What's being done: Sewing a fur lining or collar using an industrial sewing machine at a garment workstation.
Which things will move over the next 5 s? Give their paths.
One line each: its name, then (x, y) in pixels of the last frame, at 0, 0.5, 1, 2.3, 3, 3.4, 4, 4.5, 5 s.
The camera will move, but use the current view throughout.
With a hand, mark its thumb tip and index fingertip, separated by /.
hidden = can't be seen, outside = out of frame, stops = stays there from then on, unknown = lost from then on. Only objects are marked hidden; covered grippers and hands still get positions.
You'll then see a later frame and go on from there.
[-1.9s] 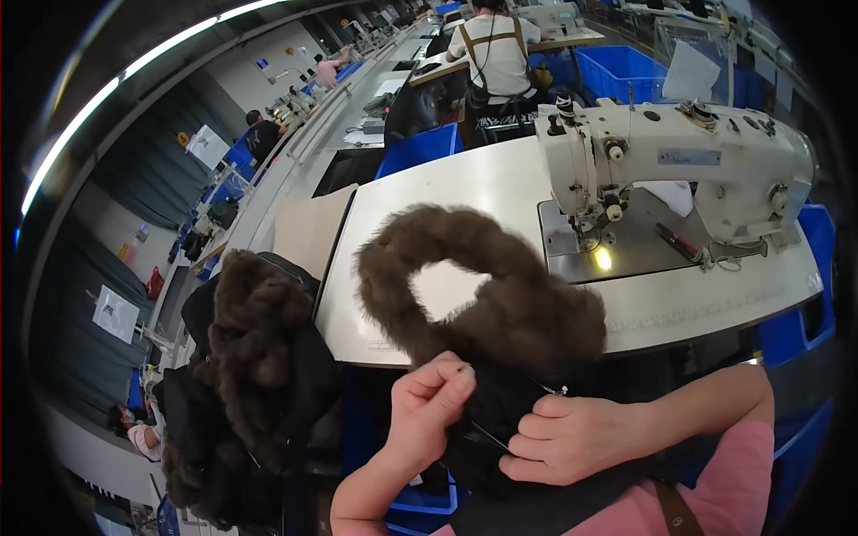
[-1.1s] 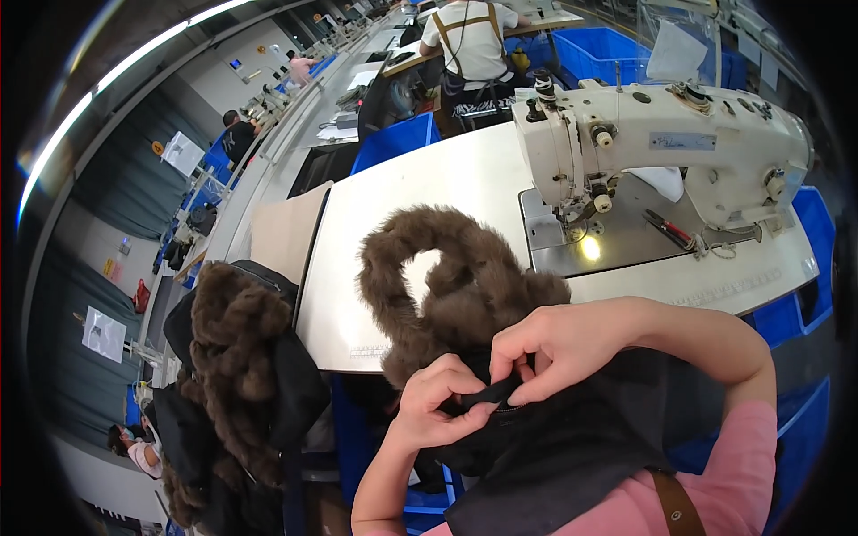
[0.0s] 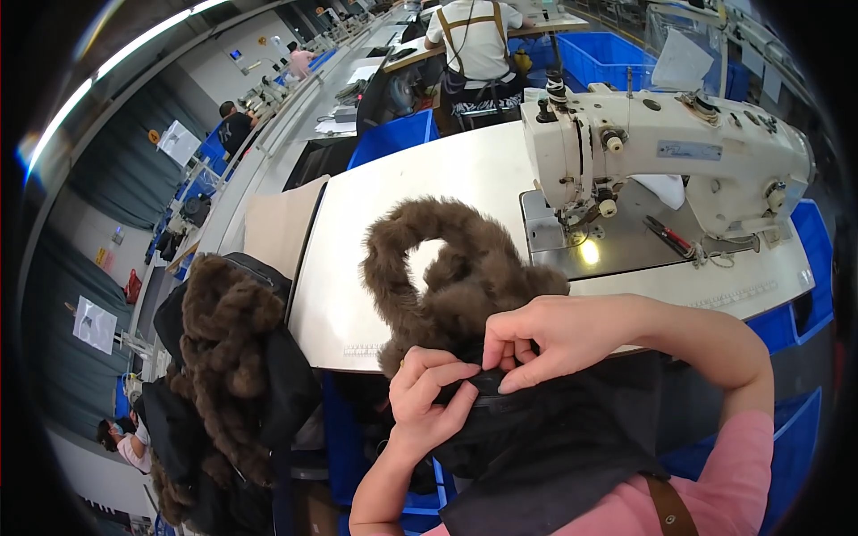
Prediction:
brown fur piece with black lining: (466, 315) (462, 312) (442, 290) (496, 274) (500, 286) (501, 291) (464, 283) (468, 243) (468, 240)
left hand: (471, 378)/(473, 367) (473, 373)/(466, 344) (457, 384)/(461, 368) (506, 376)/(470, 352) (526, 385)/(521, 353) (523, 379)/(518, 367) (511, 355)/(498, 331) (489, 332)/(479, 316) (490, 334)/(477, 328)
right hand: (509, 383)/(496, 360) (503, 375)/(511, 363) (473, 296)/(474, 309) (543, 311)/(562, 301) (559, 329)/(577, 312) (562, 348)/(567, 339) (539, 323)/(537, 304) (525, 322)/(514, 299) (525, 293)/(521, 296)

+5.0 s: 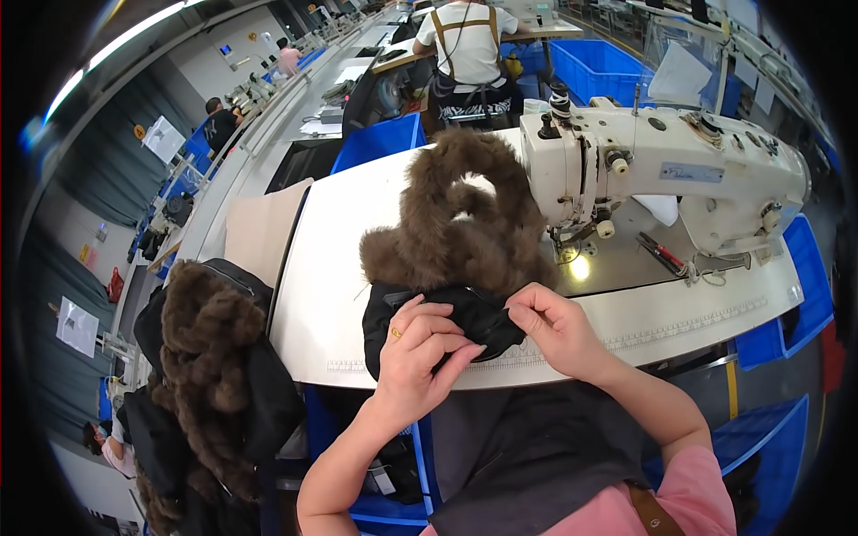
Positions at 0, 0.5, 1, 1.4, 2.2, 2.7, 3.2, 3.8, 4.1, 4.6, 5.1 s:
brown fur piece with black lining: (456, 257) (452, 259) (449, 259) (449, 261) (441, 262) (439, 263) (441, 260) (445, 264) (441, 265) (425, 268) (427, 270)
left hand: (477, 353)/(464, 349) (472, 344)/(467, 333) (472, 344)/(472, 331) (462, 343)/(463, 331) (469, 342)/(470, 332) (463, 338)/(462, 329) (451, 352)/(459, 313) (453, 361)/(452, 343) (449, 358)/(451, 340) (466, 358)/(458, 340) (449, 360)/(447, 352)
right hand: (514, 313)/(509, 315) (509, 339)/(516, 323) (502, 342)/(495, 316) (502, 340)/(492, 323) (502, 318)/(494, 320) (494, 335)/(487, 322) (490, 358)/(494, 333) (488, 367)/(486, 355) (491, 358)/(495, 345) (494, 340)/(505, 337) (496, 351)/(487, 344)

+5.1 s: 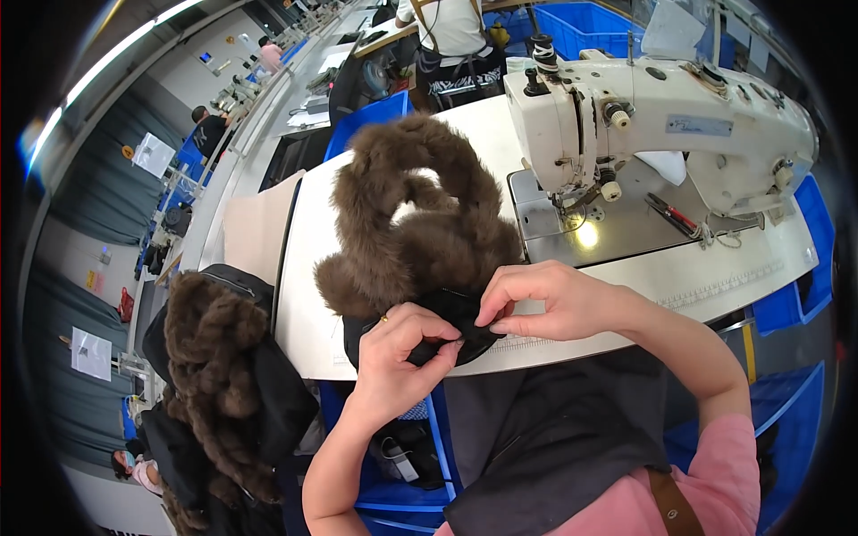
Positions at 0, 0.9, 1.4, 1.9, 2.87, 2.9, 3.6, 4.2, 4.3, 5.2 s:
brown fur piece with black lining: (421, 252) (414, 257) (409, 254) (408, 254) (395, 257) stops
left hand: (454, 345)/(451, 338) (478, 353)/(462, 335) (462, 346)/(455, 336) (457, 345)/(459, 341) (433, 331)/(426, 293) (432, 330)/(422, 292) (426, 341)/(417, 318) (434, 337)/(435, 331) (438, 339)/(441, 332) (449, 336)/(446, 332)
right hand: (503, 333)/(493, 326) (506, 311)/(491, 308) (497, 325)/(491, 314) (493, 319)/(493, 315) (470, 316)/(463, 305) (468, 319)/(463, 308) (468, 298)/(462, 289) (485, 306)/(483, 300) (488, 307)/(486, 300) (492, 310)/(485, 305)

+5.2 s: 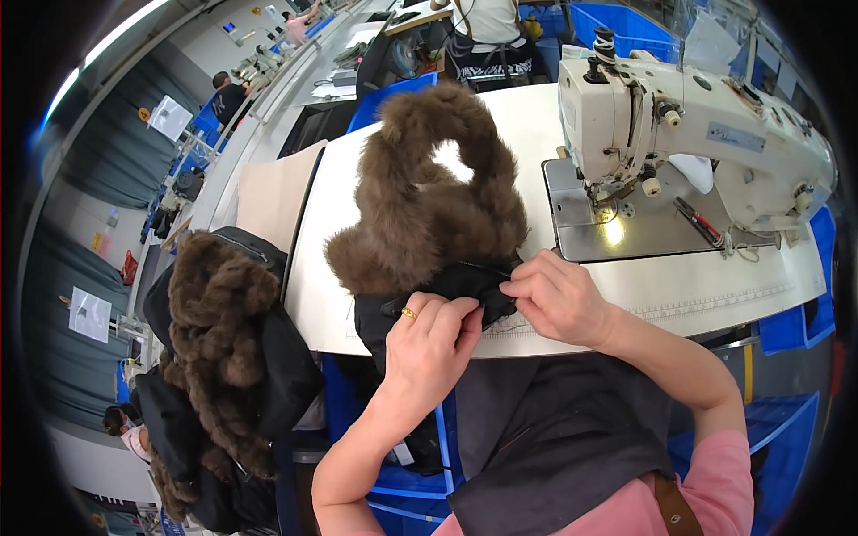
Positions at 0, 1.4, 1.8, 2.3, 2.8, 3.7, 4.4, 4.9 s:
left hand: (474, 317)/(474, 311) (473, 311)/(476, 304) (470, 326)/(474, 315) (477, 324)/(471, 314) (471, 320)/(471, 306) (466, 317)/(469, 305) (468, 319)/(471, 304) (468, 308)/(470, 290)
right hand: (520, 294)/(515, 288) (515, 292)/(515, 287) (511, 296)/(506, 286) (515, 294)/(509, 289) (511, 291)/(504, 284) (530, 280)/(515, 264) (502, 290)/(504, 278) (501, 297)/(503, 288)

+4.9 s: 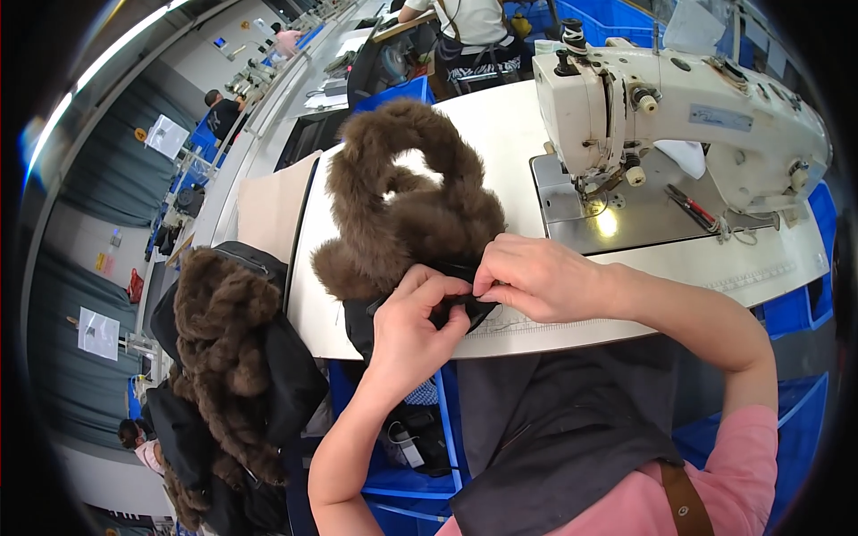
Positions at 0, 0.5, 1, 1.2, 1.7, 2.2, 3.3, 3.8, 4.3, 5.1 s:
left hand: (461, 308)/(463, 291) (452, 312)/(458, 293) (462, 301)/(461, 291) (463, 307)/(463, 294) (457, 306)/(456, 292) (468, 322)/(458, 318) (453, 307)/(453, 296) stops
right hand: (493, 296)/(494, 286) (491, 298)/(488, 290) (487, 294)/(485, 283) (490, 297)/(489, 288) (491, 294)/(491, 283) (508, 296)/(514, 292) (500, 286)/(482, 276) (496, 283)/(479, 274) (490, 295)/(477, 282) (485, 295)/(476, 285)

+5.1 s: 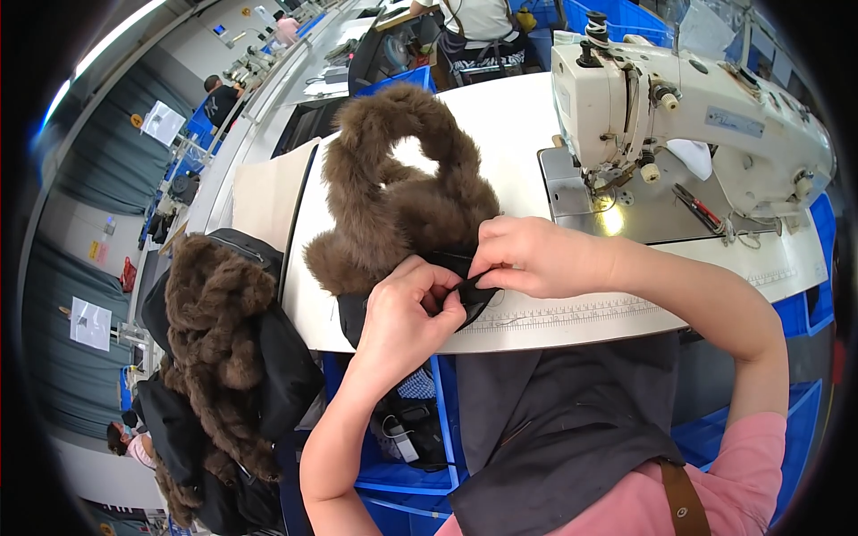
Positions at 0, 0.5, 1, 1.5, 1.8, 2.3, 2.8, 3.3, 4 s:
brown fur piece with black lining: (404, 221) (403, 220) (398, 235) (464, 205) (477, 197) (464, 189) (457, 185) (456, 193) (463, 209)
left hand: (455, 296)/(456, 287) (451, 301)/(456, 284) (459, 307)/(464, 289) (550, 273)/(550, 253) (564, 263)/(562, 238) (570, 253)/(567, 235) (563, 249)/(564, 226) (579, 246)/(575, 223) (574, 244)/(577, 219)
right hand: (490, 288)/(481, 278) (492, 285)/(487, 278) (497, 290)/(497, 282) (573, 249)/(565, 243) (591, 247)/(578, 229) (555, 294)/(541, 233) (623, 215)/(601, 213) (598, 239)/(589, 224) (601, 235)/(595, 223)

